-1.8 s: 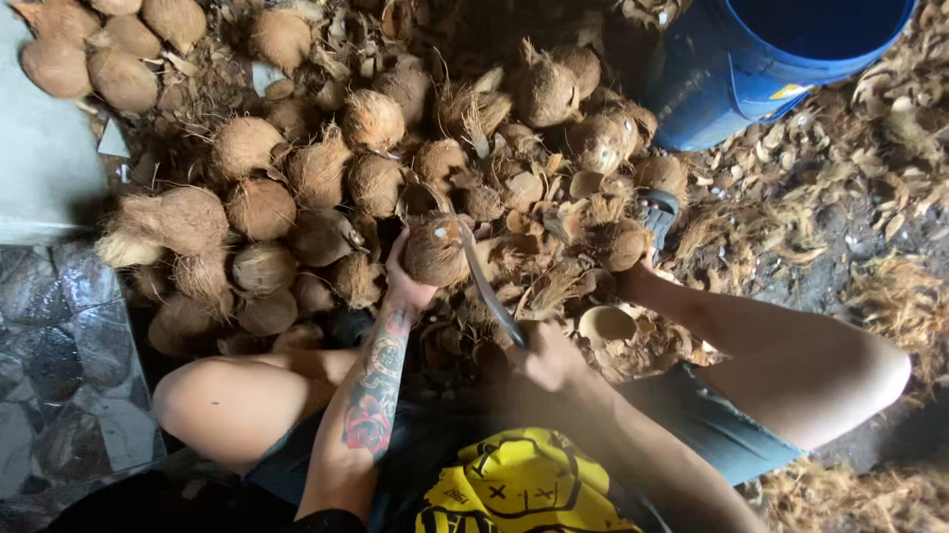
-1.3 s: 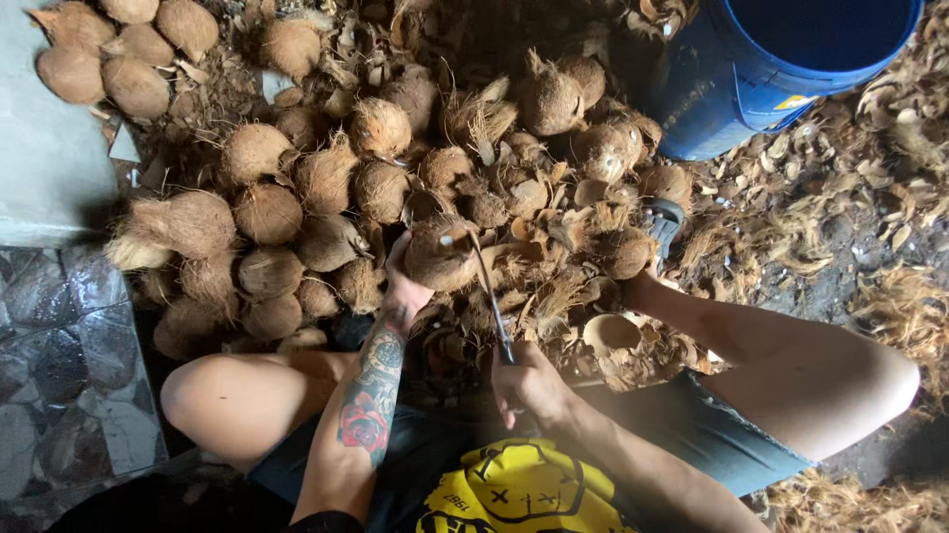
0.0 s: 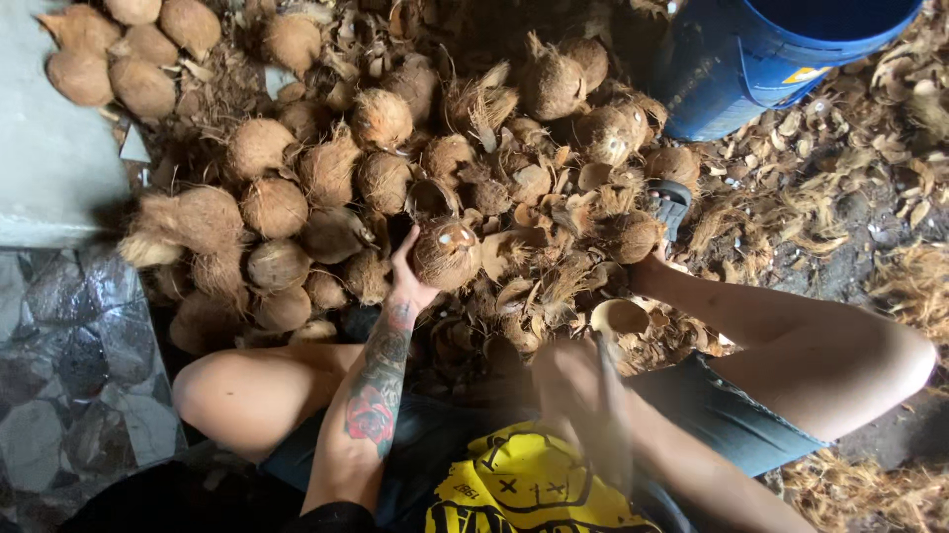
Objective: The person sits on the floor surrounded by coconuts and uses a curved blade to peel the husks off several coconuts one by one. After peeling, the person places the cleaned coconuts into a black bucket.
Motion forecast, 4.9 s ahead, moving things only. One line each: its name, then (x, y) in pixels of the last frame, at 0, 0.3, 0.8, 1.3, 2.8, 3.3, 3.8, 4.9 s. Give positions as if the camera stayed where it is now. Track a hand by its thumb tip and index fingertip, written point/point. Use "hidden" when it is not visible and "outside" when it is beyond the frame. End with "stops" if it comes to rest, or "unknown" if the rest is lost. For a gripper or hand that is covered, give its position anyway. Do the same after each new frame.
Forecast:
curved metal blade: (612, 407) (504, 293) (492, 293) (525, 332) (581, 353) (487, 294) (505, 317) (496, 296)
left hand: (413, 233)/(439, 232) (418, 237)/(451, 239) (406, 245)/(426, 236) (394, 232)/(449, 230) (405, 239)/(449, 245) stops
right hand: (534, 383)/(541, 399) (525, 371)/(533, 367) (512, 345)/(523, 366) (525, 372)/(520, 339) (530, 365)/(540, 396) (517, 352)/(504, 316) (524, 354)/(527, 379) (512, 350)/(509, 333)

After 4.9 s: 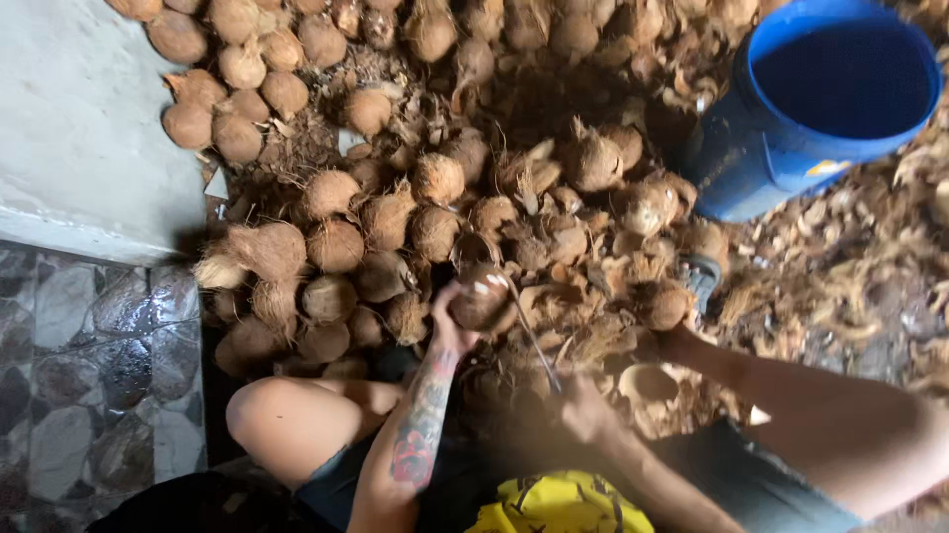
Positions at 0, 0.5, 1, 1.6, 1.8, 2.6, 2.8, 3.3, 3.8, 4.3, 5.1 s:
partly shelled coconut with white spots: (480, 299) (500, 307) (484, 307) (483, 310) (485, 307) (478, 317) (482, 319) (484, 319) (481, 311) (486, 325) (473, 315)
curved metal blade: (535, 343) (545, 360) (537, 352) (530, 345) (533, 344) (544, 343) (607, 375) (583, 365) (560, 332) (540, 369) (565, 352)
left hand: (454, 292)/(485, 288) (490, 307)/(499, 280) (455, 291)/(484, 292) (492, 332)/(476, 292) (486, 336)/(475, 288) (443, 299)/(498, 287) (455, 298)/(483, 296) (454, 299)/(481, 297) (462, 311)/(475, 285) (452, 303)/(482, 291) (465, 313)/(468, 294)
right hand: (548, 397)/(545, 381) (543, 428)/(554, 458) (571, 420)/(562, 432) (565, 410)/(571, 407) (562, 413)/(574, 429) (560, 413)/(560, 403) (565, 420)/(574, 441) (569, 424)/(570, 412) (566, 413)/(567, 414) (535, 404)/(538, 413) (569, 408)/(575, 423)

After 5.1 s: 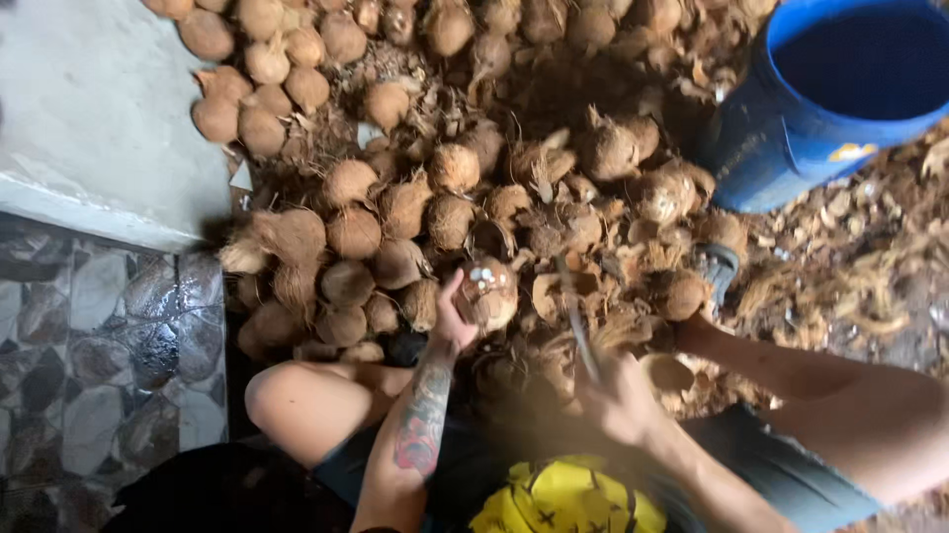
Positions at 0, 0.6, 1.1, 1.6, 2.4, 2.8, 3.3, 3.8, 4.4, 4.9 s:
curved metal blade: (577, 326) (552, 332) hidden hidden (588, 362) (592, 354) (598, 341) (582, 325) (547, 305) (558, 314)
left hand: (478, 291)/(480, 273) (468, 281)/(500, 279) (476, 278)/(492, 278) (482, 284)/(493, 281) (454, 279)/(487, 273) (462, 275)/(494, 274) (466, 277)/(494, 278) (464, 275)/(489, 270) (464, 284)/(503, 277) (443, 277)/(484, 259)
right hand: (582, 380)/(588, 395) (561, 404)/(562, 419) (557, 392)/(561, 398) (567, 404)/(572, 411) (603, 307)/(583, 332) (578, 364)/(551, 374) (552, 376)/(564, 399) (566, 371)/(587, 360) (528, 393)/(516, 386) (575, 378)/(553, 371)

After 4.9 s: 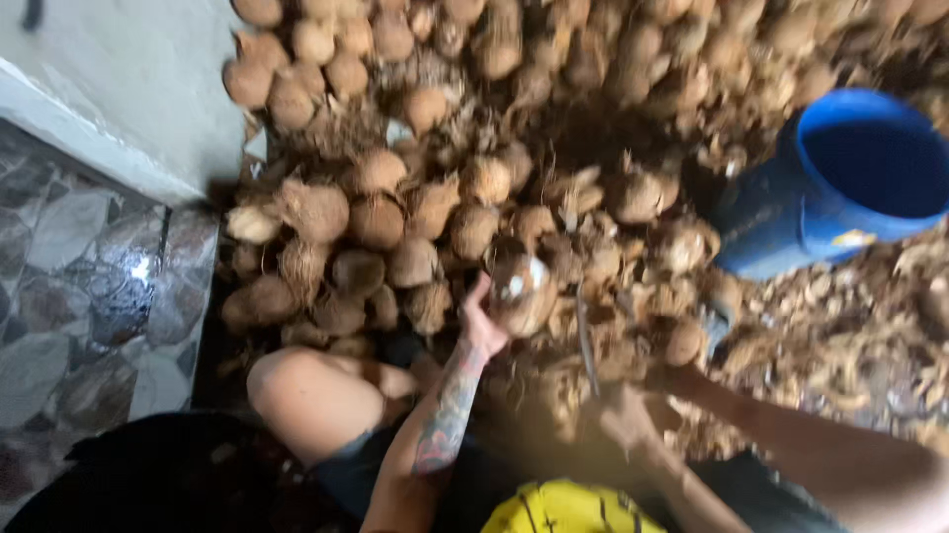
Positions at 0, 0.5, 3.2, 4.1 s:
partly shelled coconut with white spots: (520, 295) (509, 313) (508, 324) (495, 331)
curved metal blade: (586, 343) (711, 432) (574, 347) (839, 497)
left hand: (483, 284)/(520, 276) (490, 297)/(506, 298) (482, 307)/(509, 310) (479, 302)/(485, 312)
right hand: (593, 408)/(571, 399) (598, 424)/(579, 417) (586, 417)/(590, 433) (596, 403)/(595, 415)

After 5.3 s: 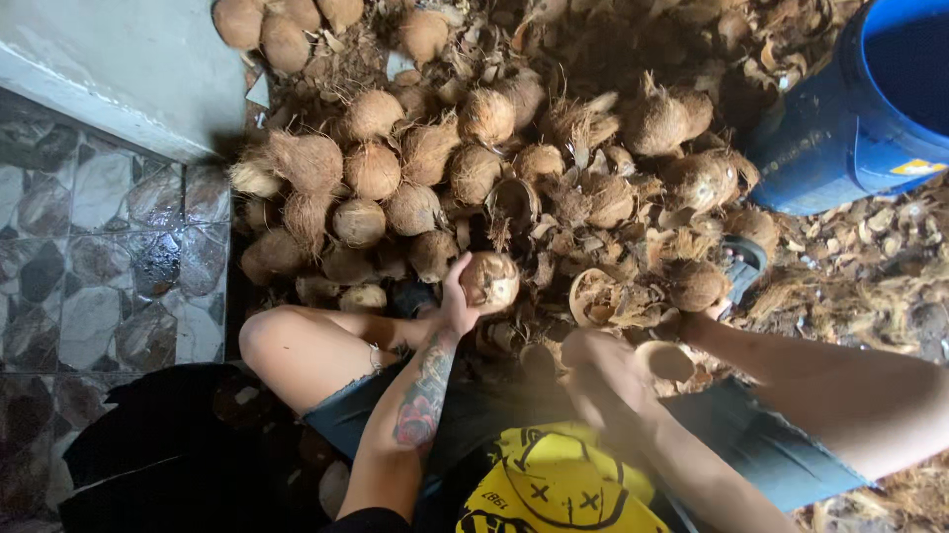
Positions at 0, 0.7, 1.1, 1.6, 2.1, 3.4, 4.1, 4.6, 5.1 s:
partly shelled coconut with white spots: (489, 281) (491, 286) (492, 284) (504, 268) (484, 276) (490, 288) (487, 280) (487, 278) (495, 284)
curved metal blade: hidden (549, 308) (769, 426) (537, 306) hidden hidden (544, 334) (555, 320) (796, 482)
left hand: (468, 264)/(487, 266) (475, 260)/(486, 264) (475, 262)/(496, 270) (485, 256)/(508, 254) (465, 256)/(484, 259) (473, 262)/(488, 267) (461, 264)/(476, 258) (468, 259)/(485, 262) (480, 259)/(488, 260)
right hand: (586, 399)/(576, 406) (563, 387)/(568, 369) (676, 355)/(627, 372) (541, 372)/(549, 389) (576, 373)/(573, 384) (593, 365)/(575, 389) (553, 370)/(540, 373) (557, 366)/(569, 361) (585, 380)/(580, 375)

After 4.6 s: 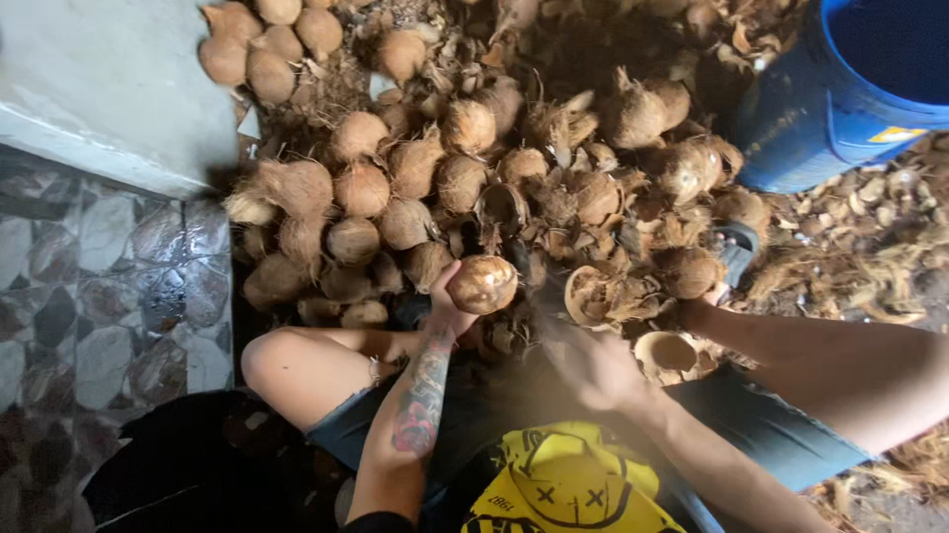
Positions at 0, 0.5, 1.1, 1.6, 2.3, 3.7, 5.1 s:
curved metal blade: (549, 318) (795, 456) (542, 292) (539, 315) (570, 283) (542, 334) (549, 300)
left hand: (461, 267)/(479, 269) (472, 267)/(481, 267) (451, 269)/(472, 252) (455, 259)/(476, 255) (459, 256)/(478, 266) (478, 270)/(499, 276) (464, 265)/(484, 262)
right hand: (554, 363)/(567, 358) (580, 374)/(576, 370) (529, 379)/(535, 398) (542, 381)/(551, 393) (570, 353)/(571, 345) (562, 397)/(560, 369) (564, 365)/(567, 349)

